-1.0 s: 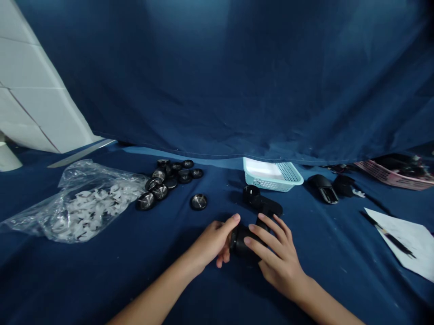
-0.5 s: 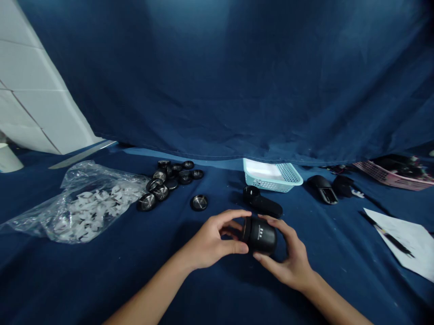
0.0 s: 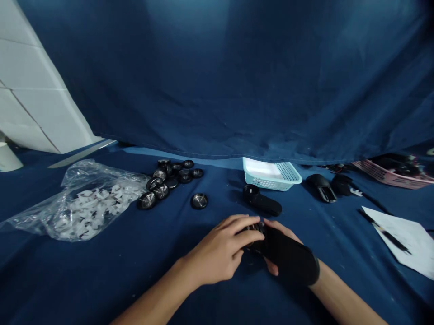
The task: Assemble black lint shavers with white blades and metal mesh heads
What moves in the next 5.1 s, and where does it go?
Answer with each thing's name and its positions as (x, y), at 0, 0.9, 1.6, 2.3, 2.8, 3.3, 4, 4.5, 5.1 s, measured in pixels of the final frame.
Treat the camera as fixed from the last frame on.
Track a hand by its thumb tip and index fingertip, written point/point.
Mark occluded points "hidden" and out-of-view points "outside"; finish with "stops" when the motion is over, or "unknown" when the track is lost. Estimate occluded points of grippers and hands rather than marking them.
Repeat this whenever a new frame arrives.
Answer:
black lint shaver body: (288, 255) (276, 260) (273, 263) (267, 248) (259, 250) (251, 257) (251, 261) (248, 264) (253, 259)
round metal mesh head: (254, 235) (244, 230) (246, 231) (241, 223) (237, 223) (226, 226) stops
left hand: (243, 252)/(269, 239) (251, 236)/(249, 224) (254, 245)/(251, 223) (245, 230)/(243, 213) (243, 221)/(241, 213) (233, 217)/(232, 222) (232, 219)/(231, 225) (233, 226)/(234, 225) (237, 229)/(231, 218)
right hand: (268, 219)/(267, 249) (262, 219)/(251, 222) (267, 230)/(255, 221) (265, 222)/(248, 224) (255, 239)/(245, 226) (246, 251)/(245, 228) (245, 254)/(244, 238) (249, 253)/(243, 242) (256, 240)/(232, 252)

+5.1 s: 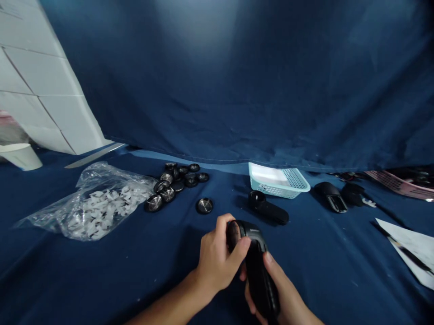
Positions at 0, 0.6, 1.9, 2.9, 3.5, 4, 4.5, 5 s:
black lint shaver body: (260, 269) (270, 268) (265, 263) (250, 248) (249, 271) (258, 259) (259, 262) (258, 272)
round metal mesh head: (233, 236) (250, 232) (246, 229) hidden (233, 252) (237, 248) (237, 240) (236, 241)
left hand: (244, 237)/(238, 225) (258, 252)/(243, 219) (254, 251)/(247, 214) unknown
right hand: (263, 249)/(238, 260) (263, 236)/(248, 271) (268, 236)/(246, 265) (256, 264)/(260, 234) (262, 277)/(265, 257) (257, 277)/(274, 236) (262, 267)/(258, 235) (266, 271)/(257, 240)

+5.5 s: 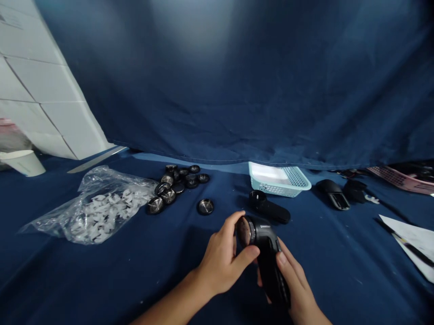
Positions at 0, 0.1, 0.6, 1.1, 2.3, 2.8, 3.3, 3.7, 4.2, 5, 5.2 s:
black lint shaver body: (271, 262) (270, 260) (267, 269) (262, 273) (264, 238) (263, 238) (263, 238) (266, 251) (271, 262) (275, 281) (273, 280)
round metal mesh head: (245, 231) (245, 228) (240, 234) (237, 235) (240, 228) (239, 229) (235, 230) (239, 227) (248, 228) (247, 252) (247, 250)
left hand: (254, 245)/(243, 215) (254, 243)/(243, 214) (248, 236)/(238, 221) (245, 231)/(236, 223) (242, 219)/(243, 223) (243, 219)/(244, 226) (250, 231)/(244, 228) (248, 230)/(243, 230) (258, 248)/(242, 220) (253, 297)/(259, 237) (253, 293)/(258, 238)
right hand: (275, 250)/(263, 234) (273, 245)/(260, 233) (264, 243)/(247, 283) (263, 246)/(241, 258) (269, 245)/(266, 224) (268, 244)/(266, 220) (267, 249)/(267, 223) (266, 240)/(261, 226) (264, 236)/(253, 262) (271, 252)/(253, 282) (262, 249)/(259, 297)

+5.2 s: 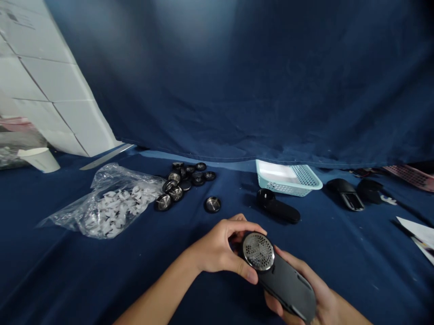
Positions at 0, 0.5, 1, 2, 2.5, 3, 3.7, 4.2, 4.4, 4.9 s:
black lint shaver body: (285, 282) (272, 275) (269, 276) (267, 265) (264, 264) (263, 262) (262, 257) stops
round metal mesh head: (258, 251) (263, 233) (269, 242) (257, 227) (260, 230) (259, 230) (258, 229) (258, 226) stops
left hand: (266, 296)/(269, 238) (261, 251)/(261, 214) (271, 274)/(269, 221) (259, 247)/(255, 211) (263, 251)/(258, 211) (258, 250)/(258, 210) (257, 248)/(256, 210) (254, 242)/(253, 207) (254, 241)/(253, 207) (257, 245)/(254, 208)
right hand: (271, 249)/(269, 297) (273, 246)/(249, 258) (273, 249)/(256, 256) (277, 249)/(251, 249) (270, 250)/(248, 252) (267, 245)/(247, 251) (268, 241)/(248, 247) stops

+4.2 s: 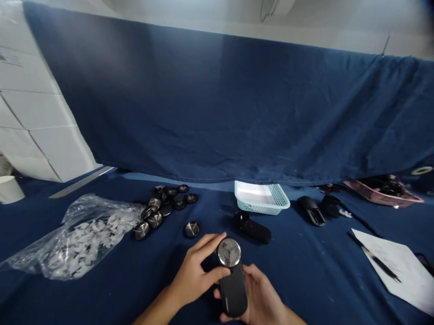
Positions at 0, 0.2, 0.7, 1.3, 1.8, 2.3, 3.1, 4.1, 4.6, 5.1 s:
black lint shaver body: (233, 283) (231, 282) (233, 285) (241, 287) (238, 286) (240, 285) (237, 283) (238, 294) (189, 233) (220, 289)
round metal mesh head: (229, 253) (227, 250) (228, 252) (232, 254) (232, 255) (229, 255) (219, 252) (216, 262) (209, 259) (203, 257)
left hand: (226, 269)/(226, 234) (226, 269)/(226, 234) (228, 272)/(227, 235) (229, 274)/(227, 238) (228, 279)/(224, 243) (227, 278)/(223, 242) (230, 277)/(220, 235) (229, 269)/(220, 247) (190, 231)/(197, 252) (209, 261)/(210, 241)
right hand: (239, 265)/(221, 273) (238, 266)/(220, 273) (238, 266)/(222, 274) (241, 264)/(228, 273) (241, 267)/(231, 272) (244, 265)/(236, 269) (243, 267)/(234, 269) (244, 273)/(226, 281) (238, 271)/(216, 279) (245, 268)/(219, 270)

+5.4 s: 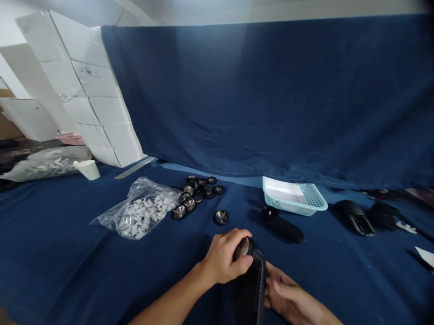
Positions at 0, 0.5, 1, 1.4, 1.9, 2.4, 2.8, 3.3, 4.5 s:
black lint shaver body: (252, 283) (265, 290) (267, 273) (270, 264) (270, 264) (272, 266) (264, 267) (277, 256) (269, 281)
round metal mesh head: (243, 249) (245, 261) (246, 249) (251, 254) (252, 253) (252, 255) (246, 256) (240, 231) hidden
white shaver blade: hidden hidden hidden hidden hidden hidden hidden (262, 250) (253, 249)
left hand: (252, 261)/(253, 238) (254, 268)/(251, 247) (252, 240)/(253, 249) (257, 279)/(258, 238) (257, 267)/(254, 238) (258, 276)/(248, 259) (252, 243)/(252, 239) (249, 242)/(245, 230) (252, 252)/(256, 250)
right hand: (271, 283)/(250, 261) (273, 285)/(250, 271) (256, 291)/(261, 246) (262, 275)/(267, 244) (264, 274)/(267, 246) (264, 276)/(269, 248) (265, 275)/(265, 247) (266, 268)/(279, 239) (267, 262)/(258, 252)

